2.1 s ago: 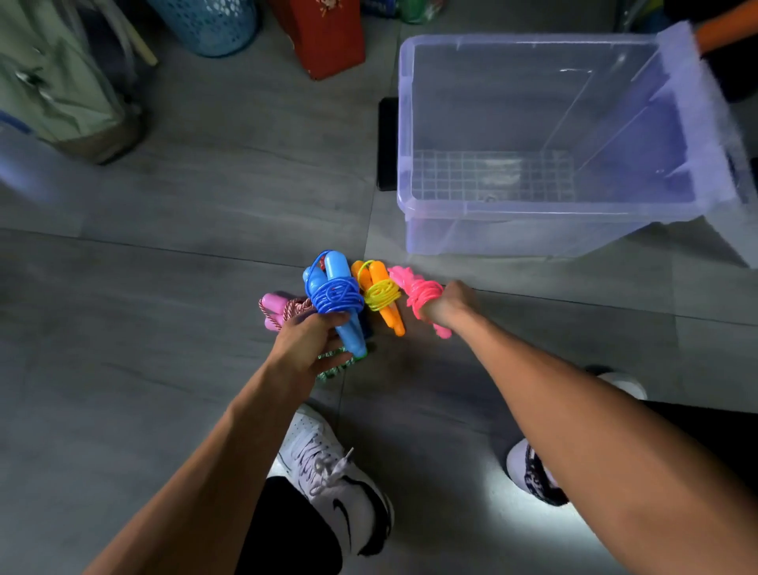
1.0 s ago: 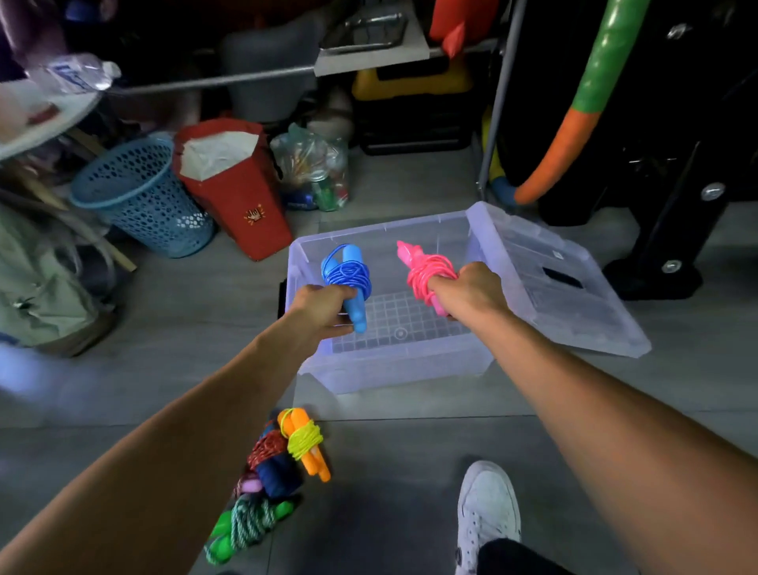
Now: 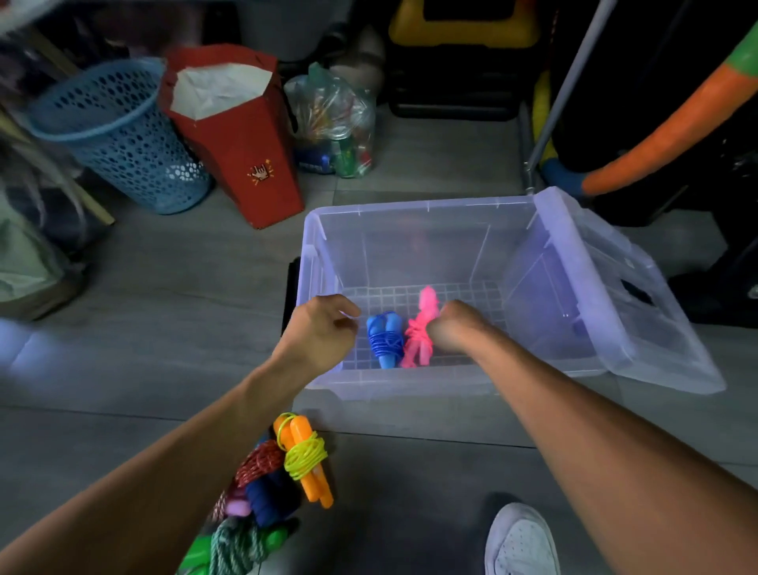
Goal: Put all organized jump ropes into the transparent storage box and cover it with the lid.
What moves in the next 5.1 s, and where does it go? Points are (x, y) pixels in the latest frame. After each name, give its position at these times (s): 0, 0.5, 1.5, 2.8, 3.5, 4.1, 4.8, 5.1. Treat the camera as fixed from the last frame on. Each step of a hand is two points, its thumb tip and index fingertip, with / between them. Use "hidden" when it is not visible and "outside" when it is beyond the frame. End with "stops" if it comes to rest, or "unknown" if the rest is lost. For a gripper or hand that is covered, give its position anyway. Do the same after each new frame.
hot pink jump rope: (420, 328) (450, 342) stops
green jump rope with green-white cord: (235, 548) (235, 548) (218, 548) (381, 383) (425, 311) (420, 326) stops
orange jump rope with yellow cord: (304, 456) (304, 456) (304, 456) (524, 380) (506, 301) (497, 322) stops
light pink jump rope with striped cord: (231, 506) (231, 506) (231, 506) (231, 506) (231, 506) (231, 506) (190, 492) (197, 496)
left hand: (345, 323)/(359, 318) (256, 468)/(275, 461) outside/(196, 541) (353, 452)/(375, 380) (395, 311)/(437, 291) (346, 377)/(369, 367) (190, 483)/(164, 502) (204, 467)/(176, 494)
right hand: (430, 327)/(430, 326) (365, 452)/(361, 445) (320, 535)/(324, 533) (549, 456)/(534, 368) (508, 308)/(516, 298) (439, 390)/(428, 380) (266, 508)/(264, 499) (273, 497)/(274, 480)

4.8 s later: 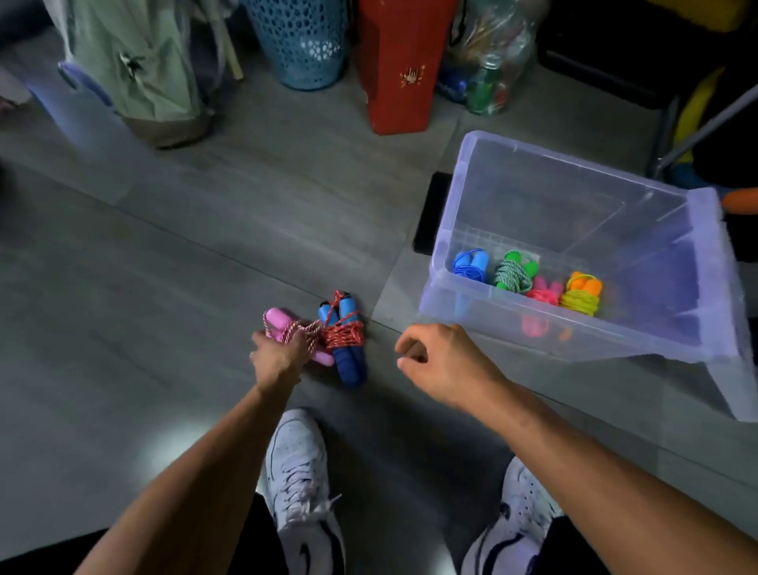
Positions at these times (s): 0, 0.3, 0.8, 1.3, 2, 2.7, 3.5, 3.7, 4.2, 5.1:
light pink jump rope with striped cord: (298, 336) (298, 343) (279, 342) (378, 326) (494, 232) (396, 362) stops
navy jump rope with red cord: (345, 337) (345, 337) (351, 344) (476, 335) (576, 271) (459, 355) stops
transparent storage box: (568, 255) (568, 255) (568, 255) (568, 255) (568, 255) (563, 254) (528, 327) (507, 385) (489, 416) (489, 416)
transparent lid with black handle: (728, 308) (728, 308) (728, 308) (728, 308) (728, 308) (728, 308) (722, 393) (710, 448) (703, 496) (506, 412)
left hand: (305, 328)/(275, 336) (310, 321)/(275, 335) (279, 332)/(292, 344) (387, 324)/(395, 333) (528, 223)/(513, 238) (495, 308)/(506, 285) (516, 413)/(533, 390) (493, 492)/(512, 465) (641, 527)/(627, 521) (325, 480)/(319, 437)
right hand: (401, 359)/(396, 353) (379, 359)/(379, 349) (335, 364)/(365, 323) (474, 378)/(505, 292) (593, 250)/(588, 267) (643, 345)/(649, 324) (695, 465)/(724, 424) (690, 552)/(732, 485) outside/(673, 535) outside/(537, 514)

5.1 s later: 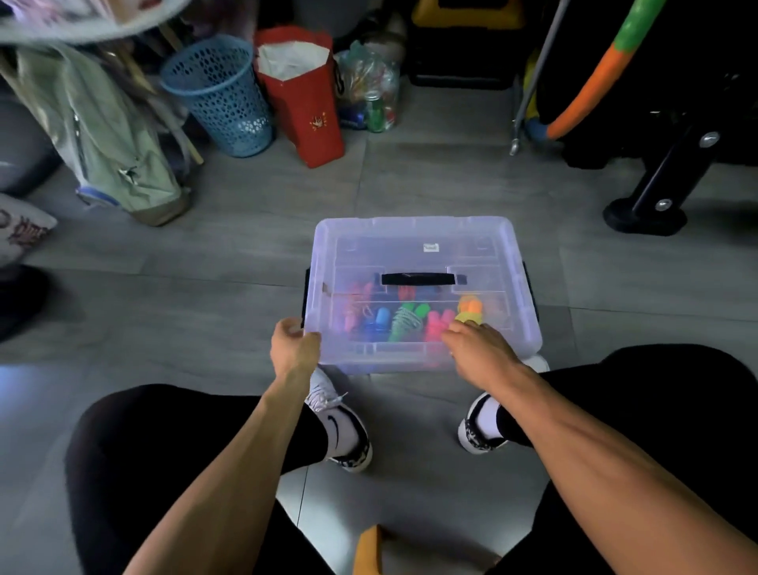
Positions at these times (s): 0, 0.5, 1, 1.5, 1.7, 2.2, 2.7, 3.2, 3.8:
transparent storage box: (417, 302) (417, 302) (417, 302) (417, 302) (417, 302) (417, 302) (417, 302) (417, 302) (453, 269)
transparent lid with black handle: (418, 287) (416, 286) (418, 287) (418, 287) (418, 287) (418, 287) (418, 287) (418, 287) (454, 253)
left hand: (314, 339)/(306, 323) (398, 333)/(398, 302) (455, 322)/(448, 283) (451, 320)/(448, 281) (450, 320)/(448, 282) (356, 313)/(363, 304) (324, 305)/(313, 314) (328, 317)/(309, 306) (377, 314)/(388, 289)
right hand: (468, 345)/(442, 326) (488, 337)/(493, 321) (528, 290)/(541, 291) (516, 295)/(529, 298) (519, 296)/(527, 297) (412, 311)/(408, 292) (400, 326)/(390, 305) (407, 344)/(401, 309) (506, 313)/(490, 294)

